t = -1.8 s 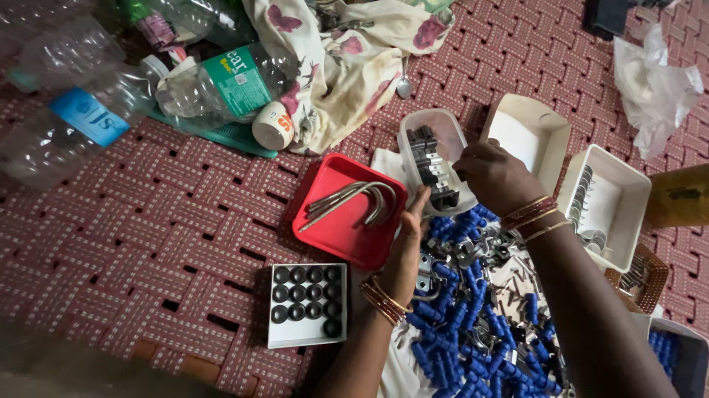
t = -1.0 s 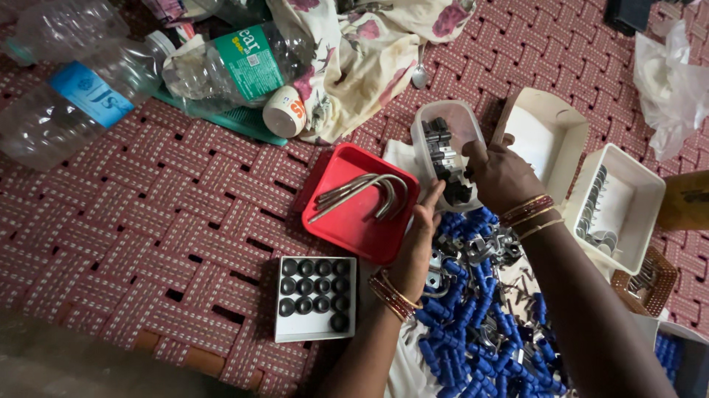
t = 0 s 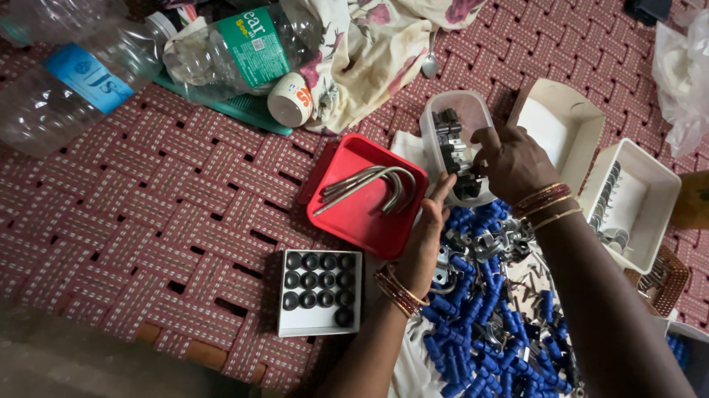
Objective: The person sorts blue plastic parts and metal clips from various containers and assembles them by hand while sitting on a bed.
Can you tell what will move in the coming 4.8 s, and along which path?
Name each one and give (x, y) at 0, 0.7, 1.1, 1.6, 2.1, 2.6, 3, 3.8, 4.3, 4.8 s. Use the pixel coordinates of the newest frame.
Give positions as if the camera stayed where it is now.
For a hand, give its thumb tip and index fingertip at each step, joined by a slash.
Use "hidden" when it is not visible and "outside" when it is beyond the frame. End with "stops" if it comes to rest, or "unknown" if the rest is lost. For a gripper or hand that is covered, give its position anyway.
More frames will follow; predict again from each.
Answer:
black metal clip: hidden hidden hidden hidden hidden hidden (486, 289) (492, 268) (506, 286) (523, 297)
left hand: (424, 202)/(451, 173) (424, 204)/(450, 173) (434, 209)/(459, 176) (499, 246)/(494, 205) (501, 288)/(509, 270) (477, 307)/(488, 283) (482, 297)/(486, 285) (487, 280)/(491, 254) (500, 294)/(508, 262) (493, 263)/(498, 242)
right hand: (490, 153)/(479, 137) (506, 165)/(513, 139) (553, 263)/(589, 245) (563, 312)/(574, 301) (546, 303)/(550, 294) (545, 301)/(548, 292) (548, 302)/(548, 292) (547, 304)/(551, 293) (527, 308)/(535, 284) (526, 308)/(539, 294)

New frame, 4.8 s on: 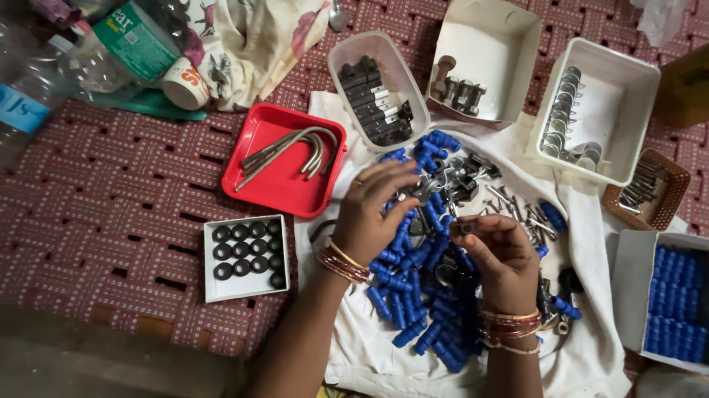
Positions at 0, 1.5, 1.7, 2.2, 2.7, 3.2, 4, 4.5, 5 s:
black metal clip: (465, 229) (393, 79) (391, 77) (385, 86) (387, 88) (389, 87) stops
left hand: (418, 199)/(416, 177) (334, 154)/(357, 123) (323, 152)/(355, 119) (316, 151)/(354, 119) (307, 147)/(351, 114) (310, 148)/(354, 116) stops
right hand: (469, 239)/(480, 223) (399, 81)/(398, 75) (399, 80)/(393, 77) (392, 86)/(386, 82) (399, 89)/(389, 78) (404, 89)/(390, 83) (411, 106)/(412, 99) (419, 103)/(415, 101) (418, 103)/(417, 100)

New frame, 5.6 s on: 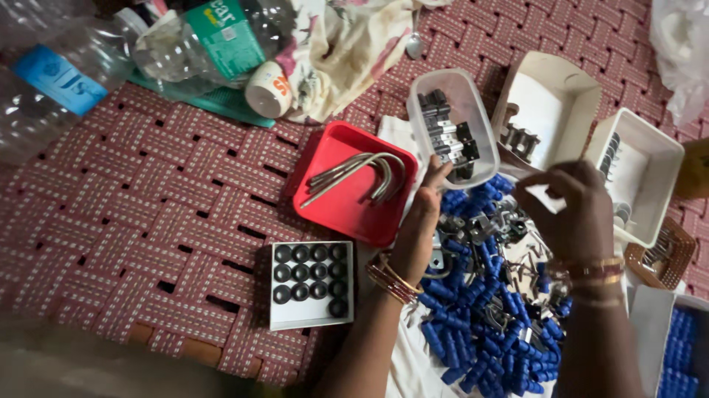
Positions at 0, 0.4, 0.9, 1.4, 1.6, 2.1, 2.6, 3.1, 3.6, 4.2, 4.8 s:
long metal screw: hidden hidden hidden hidden hidden hidden hidden hidden (617, 312) (703, 336) (685, 288)
left hand: (422, 193)/(448, 165) (442, 208)/(461, 173) (505, 245)/(497, 205) (494, 277)/(500, 236) (494, 277)/(500, 239) (494, 277)/(501, 247) (497, 291)/(506, 264) (505, 312)/(516, 275) (583, 314)/(602, 288) (673, 332)/(676, 321) (656, 257)/(658, 259)
right hand: (514, 193)/(523, 181) (558, 278)/(566, 276) (573, 288)/(581, 282) (534, 286)/(542, 266) (517, 284)/(545, 253) (523, 282)/(551, 256) (522, 278)/(545, 261) (527, 287)/(534, 282) (589, 307)/(605, 298) (681, 333)/(708, 339) outside

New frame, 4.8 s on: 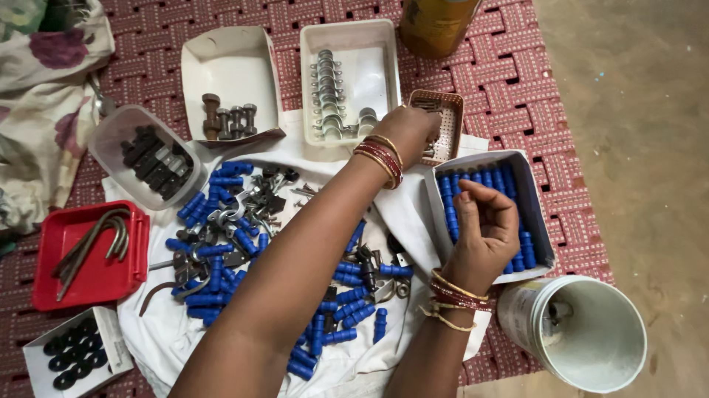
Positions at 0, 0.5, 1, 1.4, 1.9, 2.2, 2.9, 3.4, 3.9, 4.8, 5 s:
long metal screw: (419, 159) (431, 128) (418, 131) hidden hidden hidden hidden hidden hidden hidden hidden
long metal screw: hidden hidden hidden hidden hidden hidden hidden (348, 206) (331, 223) (337, 223) (346, 220)
left hand: (425, 134)/(430, 135) (420, 125)/(427, 125) (388, 167)/(385, 155) (291, 255)/(285, 240) (265, 285)/(255, 251) (265, 275)/(254, 237) (277, 299)/(269, 240) (279, 297)/(270, 241) (277, 300)/(264, 234) (270, 288)/(263, 245) (280, 273)/(278, 247)
right hand: (467, 193)/(475, 190) (470, 191)/(475, 189) (465, 194)/(473, 193) (391, 203)/(396, 195) (346, 214)/(347, 197) (335, 219)/(336, 199) (306, 239)/(313, 230) (346, 217)/(347, 209) (334, 226)/(332, 202) (353, 236)/(356, 228) (358, 235)/(368, 228)

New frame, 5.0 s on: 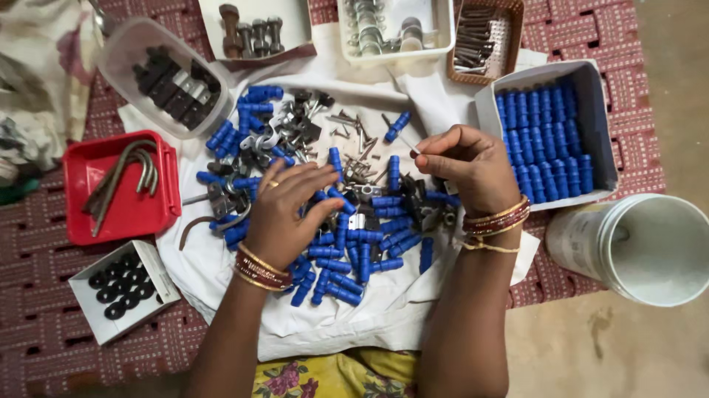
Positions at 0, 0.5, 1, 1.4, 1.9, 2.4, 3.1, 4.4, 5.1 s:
long metal screw: (409, 146) (471, 118) (491, 35) hidden hidden hidden hidden hidden hidden
left hand: (340, 203)/(336, 176) (466, 108)/(464, 101) (487, 35)/(491, 26) (476, 11)/(482, 18) outside/(498, 5) (437, 54)/(445, 21) (248, 155)/(222, 119) (265, 207)/(254, 179) (271, 206)/(257, 172)
right hand: (422, 163)/(435, 154) (477, 136)/(485, 115) (548, 120)/(553, 109) (547, 111)/(553, 101) (547, 105)/(550, 96) (527, 124)/(530, 109) (395, 173)/(398, 153) (294, 176)/(293, 161) (353, 163)/(353, 153)

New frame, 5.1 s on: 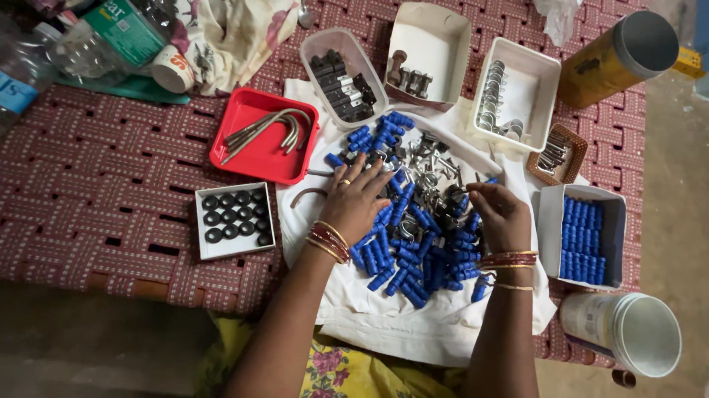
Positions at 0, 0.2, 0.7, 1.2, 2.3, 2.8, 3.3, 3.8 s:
thin metal screw: (477, 180) (460, 179) (462, 180) (481, 183) (576, 189) (573, 148) (572, 153) (576, 160)
left hand: (389, 203)/(391, 172) (391, 203)/(392, 171) (394, 207)/(396, 176) (399, 207)/(403, 179) (568, 193)/(568, 179) (563, 161)/(572, 144) (563, 154)/(565, 155) (563, 164)/(576, 151)
right hand: (472, 195)/(471, 188) (469, 191)/(464, 184) (478, 187)/(470, 180) (482, 190)/(481, 169) (570, 202)/(575, 197) (623, 211)/(634, 209) (626, 209)/(634, 206) (627, 205)/(636, 203)

